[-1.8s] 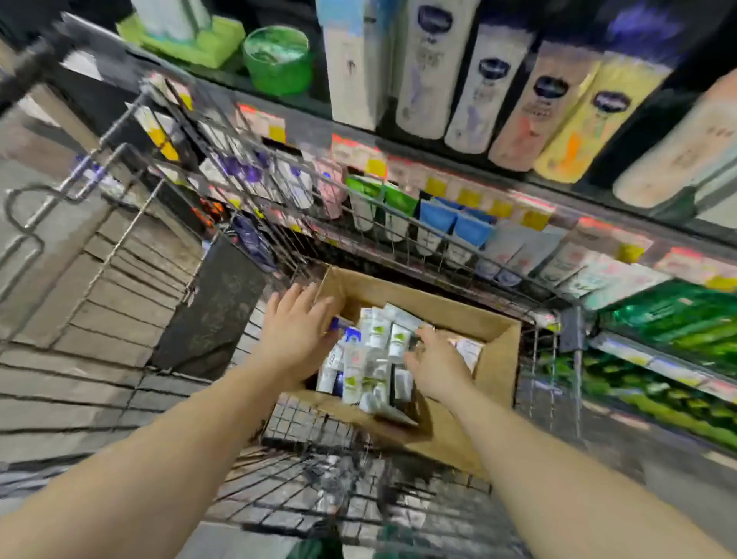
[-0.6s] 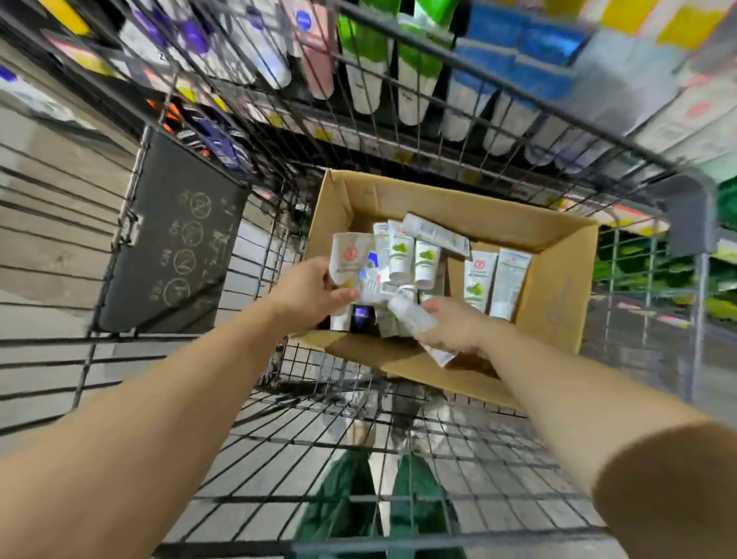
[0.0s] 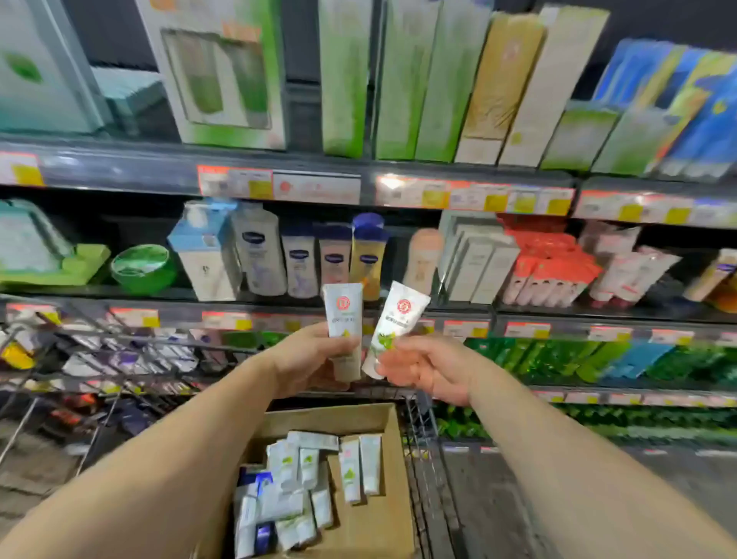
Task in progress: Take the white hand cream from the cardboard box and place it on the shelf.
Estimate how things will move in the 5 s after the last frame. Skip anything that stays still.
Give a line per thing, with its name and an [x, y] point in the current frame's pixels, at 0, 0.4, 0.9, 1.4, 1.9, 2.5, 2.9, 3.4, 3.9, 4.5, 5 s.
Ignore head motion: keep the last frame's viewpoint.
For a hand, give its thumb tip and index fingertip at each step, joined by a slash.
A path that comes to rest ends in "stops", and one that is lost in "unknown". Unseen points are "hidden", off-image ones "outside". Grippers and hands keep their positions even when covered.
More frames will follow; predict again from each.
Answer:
white hand cream tube: [394, 328] outside outside outside outside outside outside outside outside stops
white hand cream tube: [343, 330] [707, 288] outside outside outside outside outside outside outside outside outside
left hand: [356, 346]/[367, 340] [704, 310]/[701, 302] outside outside outside outside outside outside outside outside outside
right hand: [395, 345]/[381, 352] [729, 310]/[700, 308] outside outside outside outside outside outside outside outside outside

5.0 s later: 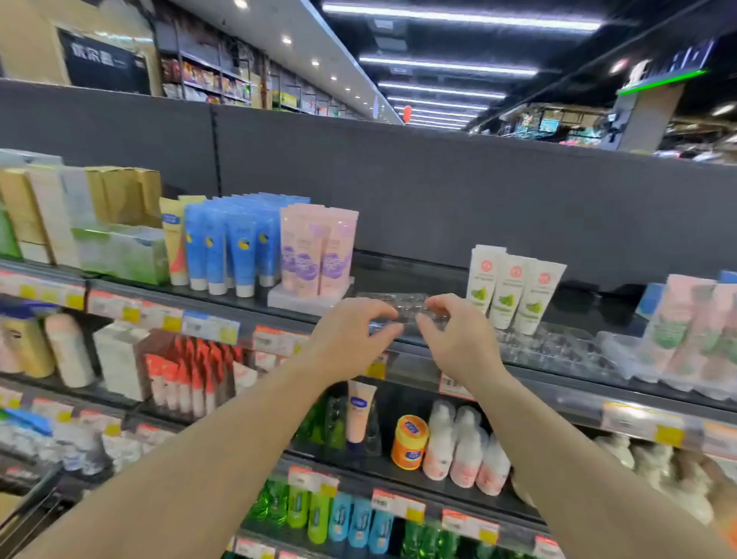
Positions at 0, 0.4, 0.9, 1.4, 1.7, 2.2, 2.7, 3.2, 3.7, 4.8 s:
white hand cream tube: hidden hidden hidden hidden outside outside outside outside outside [558, 352]
white hand cream tube: hidden hidden hidden hidden hidden hidden outside outside outside [467, 301]
left hand: [401, 324]/[403, 313] outside outside outside outside outside outside outside outside [467, 321]/[479, 305]
right hand: [419, 313]/[424, 299] outside outside outside outside outside outside outside outside [533, 371]/[555, 361]

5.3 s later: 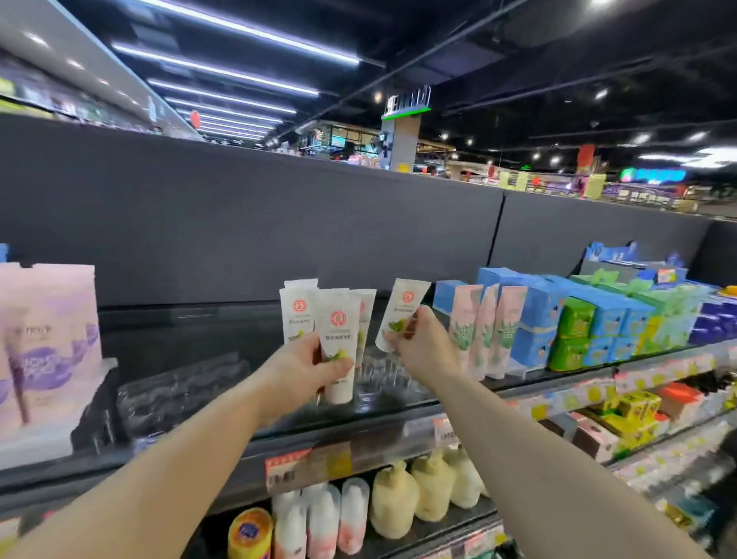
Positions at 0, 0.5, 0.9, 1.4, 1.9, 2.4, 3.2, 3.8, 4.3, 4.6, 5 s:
white hand cream tube: [401, 312] [383, 320] stops
white hand cream tube: [337, 343] [346, 342] [346, 343] [423, 297] [409, 318] [411, 323] [419, 322] hidden hidden hidden hidden
left hand: [351, 361]/[352, 345] [349, 359]/[349, 337] [351, 357]/[352, 336] [383, 341]/[381, 330] [372, 391]/[373, 369] [374, 395]/[373, 370] [365, 360]/[354, 344] unknown
right hand: [387, 329]/[399, 320] [372, 342]/[383, 328] [372, 346]/[378, 331] [401, 324]/[411, 311] [399, 341]/[412, 331] [402, 351]/[413, 332] [395, 346]/[409, 333] unknown

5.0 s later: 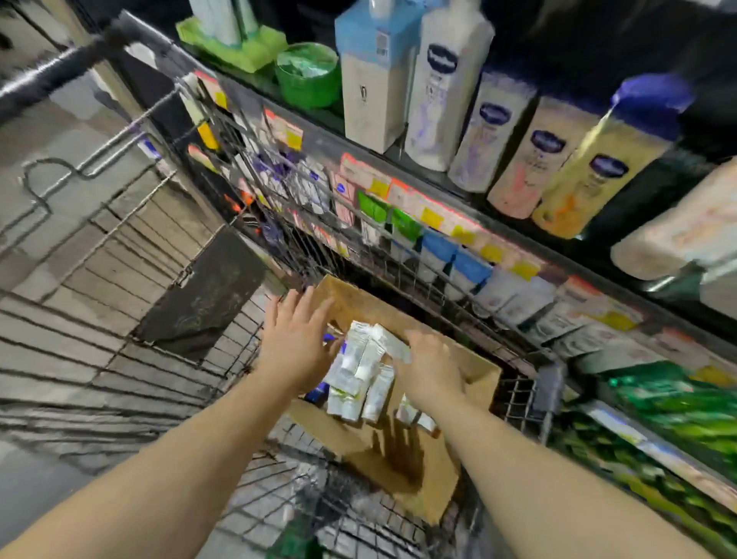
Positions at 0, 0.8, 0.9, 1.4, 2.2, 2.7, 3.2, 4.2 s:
white hand cream tube: hidden hidden hidden [372, 351] [407, 349] hidden hidden hidden
white hand cream tube: hidden [321, 343] [312, 340] [299, 330] [367, 316] hidden hidden hidden
left hand: [347, 329]/[331, 287] [322, 350]/[319, 345] [323, 352]/[324, 353] [308, 338]/[304, 334] [375, 329]/[372, 323] outside unknown
right hand: [394, 353]/[406, 330] [322, 368]/[319, 365] [314, 375]/[309, 370] [351, 363]/[359, 365] [392, 380]/[389, 362] outside unknown

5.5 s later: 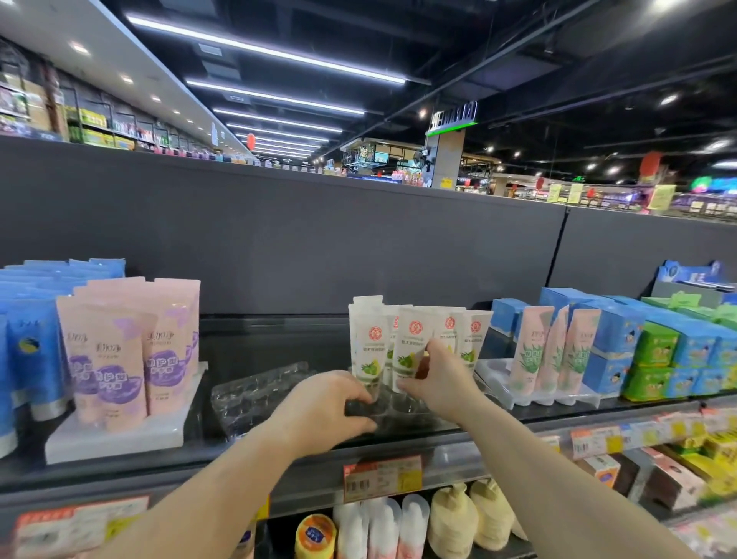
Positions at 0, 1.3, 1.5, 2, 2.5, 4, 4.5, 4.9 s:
left hand: [376, 419]/[377, 394] [378, 414]/[377, 396] [351, 419]/[345, 394] outside unknown
right hand: [396, 381]/[404, 355] [395, 383]/[403, 383] [398, 387]/[409, 392] outside unknown

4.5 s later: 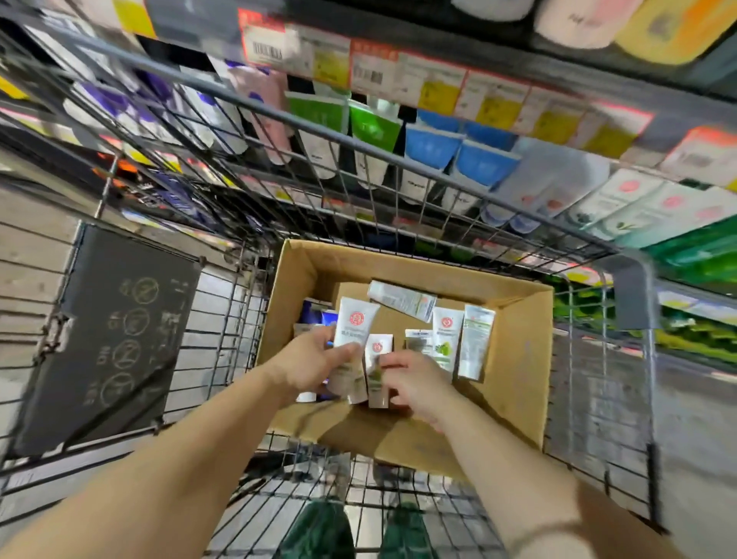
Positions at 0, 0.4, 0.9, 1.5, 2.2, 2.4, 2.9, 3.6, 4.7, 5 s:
white hand cream tube: [446, 339] [427, 347] [517, 304] hidden hidden hidden hidden hidden hidden hidden
white hand cream tube: [350, 342] [346, 345] [448, 282] hidden hidden hidden hidden hidden hidden hidden
left hand: [358, 345]/[359, 345] [354, 345]/[348, 340] [458, 305]/[438, 292] unknown
right hand: [381, 375]/[377, 358] [421, 372]/[437, 365] [482, 345]/[510, 326] unknown

